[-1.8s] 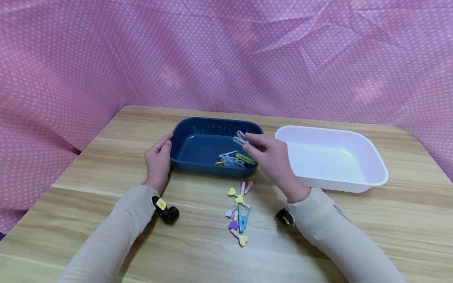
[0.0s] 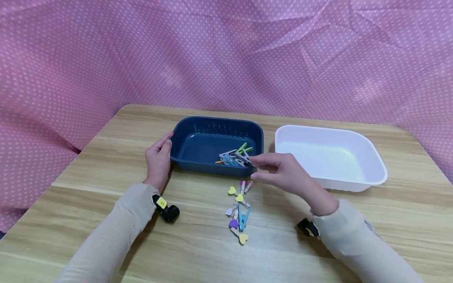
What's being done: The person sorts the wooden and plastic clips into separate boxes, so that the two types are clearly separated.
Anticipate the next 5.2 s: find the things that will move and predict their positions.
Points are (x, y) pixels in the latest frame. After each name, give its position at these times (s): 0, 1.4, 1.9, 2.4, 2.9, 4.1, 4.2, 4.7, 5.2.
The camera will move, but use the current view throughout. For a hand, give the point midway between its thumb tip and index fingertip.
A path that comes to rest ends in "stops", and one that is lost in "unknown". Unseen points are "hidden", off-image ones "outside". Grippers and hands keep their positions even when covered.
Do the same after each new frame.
blue plastic clip: (243, 219) (243, 219) (243, 221) (243, 221) (242, 220) (242, 192) (243, 189) (245, 175) (244, 154)
wooden clip with purple heart: (234, 222) (234, 222) (234, 222) (233, 220) (233, 216) (236, 212) stops
right hand: (247, 169) (238, 214) (240, 215) (240, 217) (241, 218) (239, 193) (239, 190) (244, 176) (242, 154)

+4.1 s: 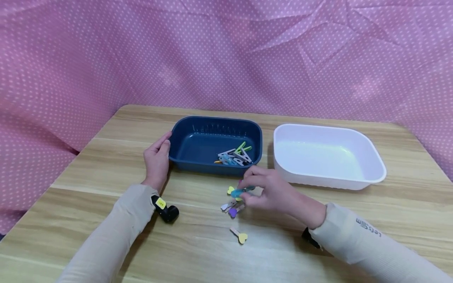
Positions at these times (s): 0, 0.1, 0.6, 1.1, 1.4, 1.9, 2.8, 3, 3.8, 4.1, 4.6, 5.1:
blue plastic clip: (241, 191) (242, 189) (243, 174) (242, 153) (237, 145) (226, 159) stops
right hand: (238, 192) (238, 189) (242, 175) (241, 153) (235, 144) (234, 141) (239, 151) (242, 153) (246, 162) (255, 161) (278, 155) (312, 146)

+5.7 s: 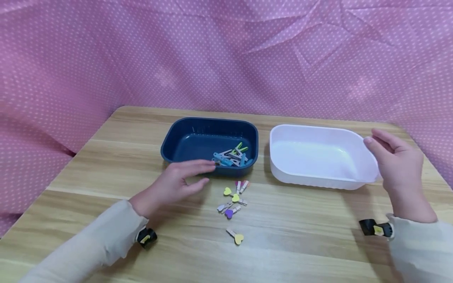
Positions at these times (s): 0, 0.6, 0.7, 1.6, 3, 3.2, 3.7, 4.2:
wooden clip with yellow heart: (229, 193) (229, 193) (229, 193) (230, 193) (242, 183) (244, 182) (254, 178) (266, 176)
left hand: (208, 176) (222, 196) (222, 196) (230, 192) (238, 185) (241, 184) (251, 180) (262, 178)
right hand: (365, 133) (369, 146) (368, 147) stops

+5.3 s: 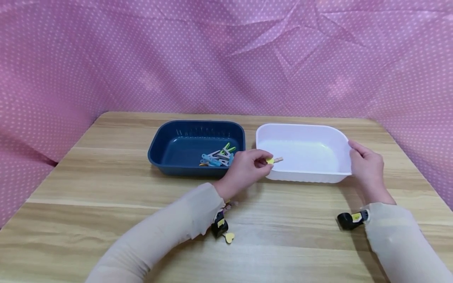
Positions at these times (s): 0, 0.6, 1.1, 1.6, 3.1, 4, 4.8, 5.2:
wooden clip with pale yellow heart: (228, 237) (228, 237) (228, 237) (228, 237) (228, 236) (234, 232) (250, 213) (258, 205)
left hand: (269, 162) (267, 158) (260, 155) (242, 168) (227, 233) (232, 232) (247, 214) (256, 205)

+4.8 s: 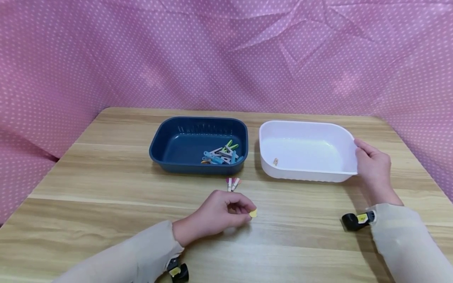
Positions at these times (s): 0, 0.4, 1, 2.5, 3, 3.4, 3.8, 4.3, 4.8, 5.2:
wooden clip with pale yellow heart: (252, 213) (261, 205) (266, 191) (281, 153) (284, 142) (271, 153) stops
left hand: (250, 214) (259, 205) (264, 191) (278, 154) (281, 141) (275, 138) (273, 136) (261, 147) (237, 164) (228, 182)

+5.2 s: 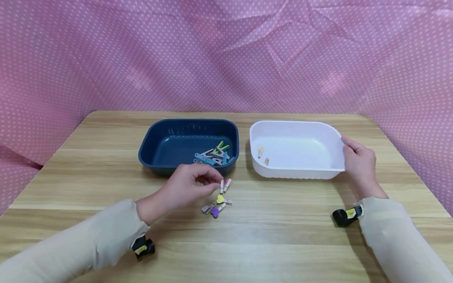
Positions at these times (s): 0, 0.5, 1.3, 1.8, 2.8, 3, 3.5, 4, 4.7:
wooden clip with white heart: (208, 208) (208, 208) (210, 207) (210, 207) (211, 210) (211, 209) (216, 203) (223, 197) (234, 193)
left hand: (218, 183) (211, 198) (210, 207) (211, 208) (211, 211) (211, 210) (215, 204) (224, 197) (239, 189)

